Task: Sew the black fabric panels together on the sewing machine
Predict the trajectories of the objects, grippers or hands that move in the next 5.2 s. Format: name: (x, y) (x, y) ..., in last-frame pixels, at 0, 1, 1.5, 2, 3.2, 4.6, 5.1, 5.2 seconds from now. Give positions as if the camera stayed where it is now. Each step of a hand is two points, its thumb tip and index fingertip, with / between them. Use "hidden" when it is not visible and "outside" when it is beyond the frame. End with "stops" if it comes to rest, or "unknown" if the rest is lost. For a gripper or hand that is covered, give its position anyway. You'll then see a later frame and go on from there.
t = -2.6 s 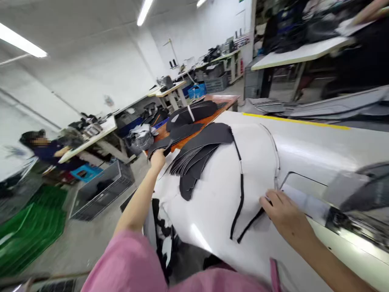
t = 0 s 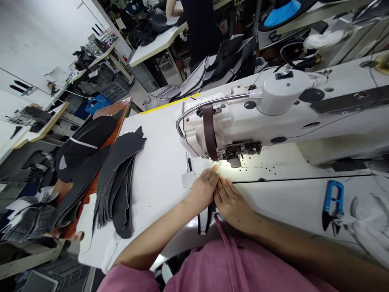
light grey panel with black edging: (204, 174) (199, 163) (195, 151) (192, 137) (171, 146) hidden hidden hidden
black panel with orange piping: hidden hidden hidden hidden hidden hidden outside (384, 246)
left hand: (216, 183)/(221, 181) (210, 172)/(215, 172) (210, 168)/(214, 169) (203, 161)/(203, 162) (213, 177)/(216, 174) unknown
right hand: (219, 197)/(215, 185) (217, 188)/(212, 174) (217, 187)/(213, 177) (233, 174)/(227, 167) (224, 178)/(224, 182) unknown

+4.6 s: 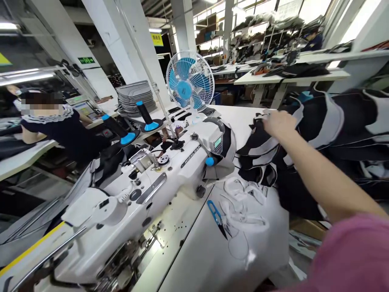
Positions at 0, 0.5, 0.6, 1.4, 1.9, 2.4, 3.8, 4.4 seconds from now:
black panel with orange piping: (261, 140) (229, 221) (220, 244) outside outside outside outside outside

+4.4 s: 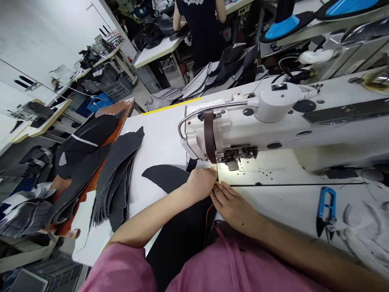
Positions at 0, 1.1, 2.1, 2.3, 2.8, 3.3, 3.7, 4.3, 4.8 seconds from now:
black panel with orange piping: (185, 231) (185, 221) (188, 182) (191, 171) (188, 161) (187, 155) (184, 148) (177, 142) (175, 144)
curved dark grey fabric piece: (173, 178) (180, 180) (196, 174) (197, 168) hidden hidden hidden hidden hidden
left hand: (209, 180)/(212, 169) (212, 180)/(211, 176) (208, 184)/(214, 174) (206, 185)/(214, 175) (208, 178)/(213, 173) (205, 170)/(212, 170) (208, 166)/(209, 169) (206, 162)/(207, 164) (199, 164)/(202, 163)
right hand: (219, 202)/(210, 193) (217, 197)/(211, 188) (222, 199)/(214, 198) (223, 199)/(217, 198) (210, 210)/(212, 187) (215, 215)/(206, 195) (210, 209)/(202, 185) (195, 197)/(196, 172) (199, 190)/(196, 175)

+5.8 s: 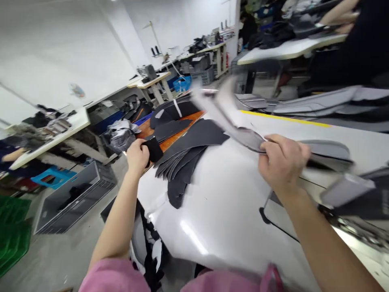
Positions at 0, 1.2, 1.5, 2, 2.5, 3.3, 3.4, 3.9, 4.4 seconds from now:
black panel with orange piping: (261, 140) (291, 216) (296, 218) (314, 212) (316, 217) (308, 213) (308, 213) (314, 203) (315, 194)
small grey and black fabric patch: (153, 150) (270, 195) (273, 198) (296, 207) (331, 233) (328, 234) (329, 233) hidden hidden
left hand: (146, 147)/(149, 143) (316, 208)/(313, 205) (322, 213)/(314, 212) (316, 229)/(330, 219) (319, 250)/(346, 245) (329, 260)/(332, 257) (328, 256)/(333, 254) (327, 239)/(340, 241) (319, 233)/(329, 236)
right hand: (267, 152)/(264, 147) (351, 260)/(328, 242) (351, 265)/(329, 247) (344, 262)/(325, 241) (334, 289)/(319, 257) (330, 288)/(318, 259) (329, 284)/(317, 254) (316, 270)/(322, 241) (319, 270)/(324, 243)

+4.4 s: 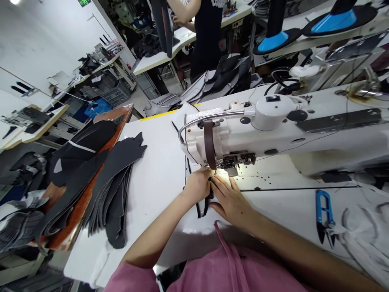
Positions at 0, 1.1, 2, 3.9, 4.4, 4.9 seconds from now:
black panel with orange piping: (196, 158) (184, 142) (173, 149) hidden hidden hidden
black panel with orange piping: hidden hidden hidden hidden (367, 273) (150, 230)
right hand: (213, 202)/(210, 184) (217, 186)/(210, 185) (221, 188)/(218, 190) unknown

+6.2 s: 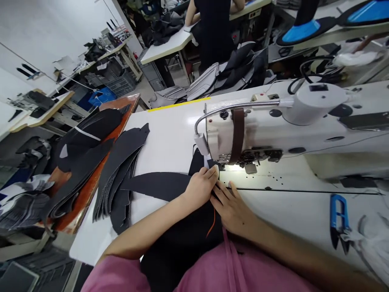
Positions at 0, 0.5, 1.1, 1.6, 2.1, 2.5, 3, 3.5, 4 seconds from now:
black panel with orange piping: (188, 231) (191, 230) (193, 230) (192, 232) (192, 230) (191, 226) (189, 220) (193, 203) (200, 175)
curved dark grey fabric piece: (167, 184) (177, 177) (178, 176) (181, 177) (185, 179) (189, 179) (184, 183) (206, 183) (209, 171)
left hand: (213, 181)/(219, 171) (218, 177)/(223, 170) (218, 175)/(219, 174) (217, 182)/(221, 169) (221, 179)/(222, 170) (224, 179)/(219, 179) (221, 180)/(219, 177) (219, 181)/(219, 178) (217, 184)/(221, 176)
right hand: (220, 206)/(208, 194) (225, 203)/(212, 189) (229, 204)/(213, 187) (226, 198)/(216, 186) (227, 207)/(219, 199) (225, 199)/(216, 189) (225, 199)/(218, 189) (226, 201)/(220, 192) (227, 206)/(222, 201)

